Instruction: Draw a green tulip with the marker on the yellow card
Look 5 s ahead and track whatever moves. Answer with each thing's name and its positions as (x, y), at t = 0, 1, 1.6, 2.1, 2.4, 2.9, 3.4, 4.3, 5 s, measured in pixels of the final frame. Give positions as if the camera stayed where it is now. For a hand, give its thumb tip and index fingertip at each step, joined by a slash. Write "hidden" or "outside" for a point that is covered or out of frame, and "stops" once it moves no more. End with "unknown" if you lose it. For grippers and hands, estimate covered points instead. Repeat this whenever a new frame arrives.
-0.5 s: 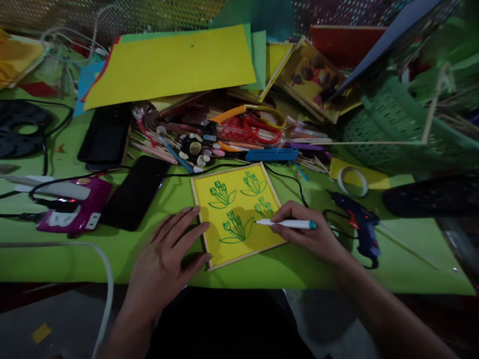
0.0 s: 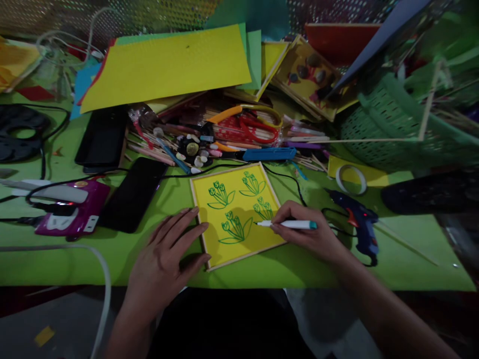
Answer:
white marker with green end: (288, 224) (307, 222) (306, 218) (307, 218) (306, 216) (308, 214) (306, 217) (308, 225) (305, 230)
right hand: (272, 226)/(277, 228) (287, 223)/(294, 228) (287, 216)/(295, 222) (287, 216)/(294, 222) (287, 215)/(294, 221) (290, 210)/(298, 217) (290, 212)/(295, 219) (290, 218)/(298, 227) (286, 225)/(293, 234)

